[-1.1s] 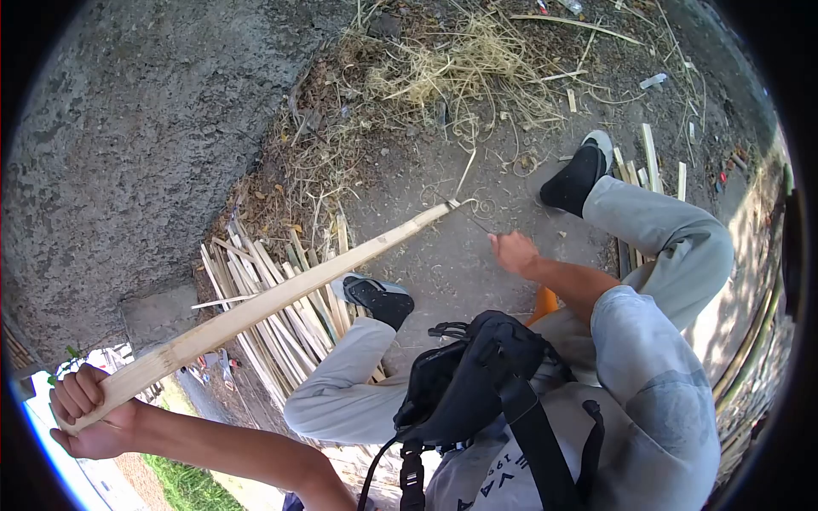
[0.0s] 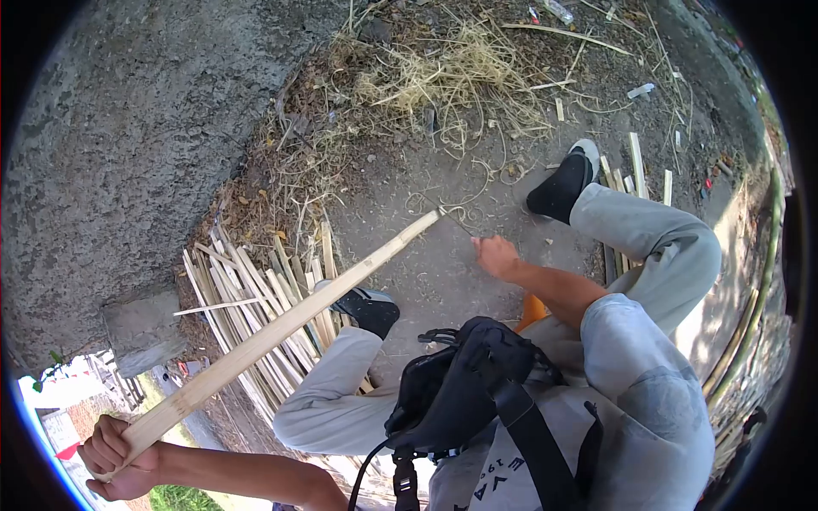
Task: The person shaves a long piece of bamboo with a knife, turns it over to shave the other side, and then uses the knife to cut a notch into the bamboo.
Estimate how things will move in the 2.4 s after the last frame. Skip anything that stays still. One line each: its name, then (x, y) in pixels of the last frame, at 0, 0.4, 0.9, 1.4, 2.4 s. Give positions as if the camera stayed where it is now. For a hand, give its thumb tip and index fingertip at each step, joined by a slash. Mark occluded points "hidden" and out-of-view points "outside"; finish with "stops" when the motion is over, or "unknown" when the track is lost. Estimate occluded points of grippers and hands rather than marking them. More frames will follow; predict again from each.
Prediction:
long pale bamboo strip: (271, 335) (268, 341) (282, 393) (270, 372) (279, 366)
knife with dark metal blade: (464, 230) (471, 233) (464, 222) (431, 256) (443, 243)
right hand: (475, 242)/(486, 253) (485, 247)/(496, 255) (489, 239)/(499, 249) (439, 271)/(452, 273) (461, 261)/(474, 263)

